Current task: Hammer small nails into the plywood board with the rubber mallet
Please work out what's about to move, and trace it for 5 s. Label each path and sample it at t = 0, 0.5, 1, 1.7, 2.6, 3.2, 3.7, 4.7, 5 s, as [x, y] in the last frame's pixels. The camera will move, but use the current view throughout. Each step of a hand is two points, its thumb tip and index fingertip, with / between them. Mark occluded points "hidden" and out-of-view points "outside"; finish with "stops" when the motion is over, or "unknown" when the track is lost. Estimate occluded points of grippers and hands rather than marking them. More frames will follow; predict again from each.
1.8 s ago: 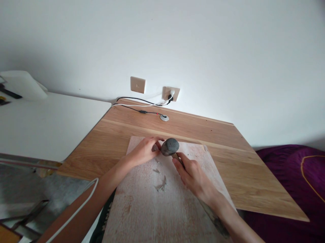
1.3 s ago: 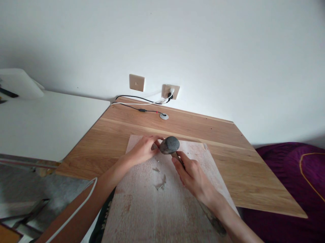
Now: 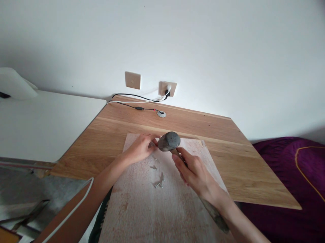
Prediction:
rubber mallet with dark head: [169, 142] [182, 142] stops
right hand: [173, 156]/[171, 160] [186, 154]/[184, 158] [185, 157]/[184, 158] [188, 156]/[186, 157] [188, 156]/[188, 158] stops

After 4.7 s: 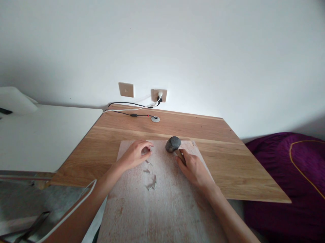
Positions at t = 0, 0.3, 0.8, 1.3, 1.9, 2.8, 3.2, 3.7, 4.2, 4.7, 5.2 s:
small metal nail: [147, 161] [147, 161] [147, 161] [147, 161] [147, 161] [147, 161] [147, 161] [147, 161] [149, 162] [150, 163] [159, 144]
left hand: [150, 152]/[153, 148] [150, 151]/[153, 148] [150, 152]/[153, 148] [150, 152]/[153, 147] [149, 152]/[153, 147] [149, 152]/[153, 149] [150, 152]/[154, 148] [149, 152]/[152, 152] [149, 163]/[150, 162] [149, 163]/[147, 162] [156, 143]/[157, 144]

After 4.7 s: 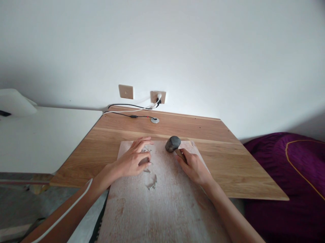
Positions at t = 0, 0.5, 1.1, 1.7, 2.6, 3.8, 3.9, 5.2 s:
rubber mallet with dark head: [173, 144] [173, 144] [173, 144] [173, 145] [172, 144] [163, 146] [163, 146] [179, 144]
small metal nail: [150, 163] [159, 144] [155, 149] stops
left hand: [149, 162]/[148, 162] [156, 143]/[157, 144] [156, 149]/[157, 151] [157, 151]/[157, 150] [156, 151]/[159, 148] [155, 150]/[161, 144] [155, 150]/[161, 143] [156, 152]/[160, 146]
right hand: [177, 156]/[181, 161] [178, 156]/[180, 159] [178, 156]/[179, 159] [178, 156]/[180, 160] [176, 157]/[177, 160] [168, 159]/[170, 161] [169, 159]/[170, 162] [183, 156]/[183, 156]

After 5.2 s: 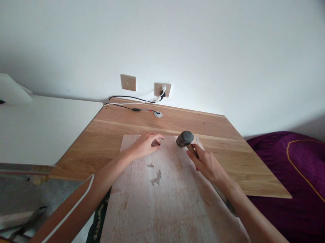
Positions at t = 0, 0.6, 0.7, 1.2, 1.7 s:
small metal nail: [151, 165] [160, 154] [162, 151] [169, 142] [167, 142]
left hand: [159, 147]/[164, 141] [155, 159]/[162, 157] [150, 170]/[155, 171] [164, 144]/[169, 145] [167, 146]/[169, 147]

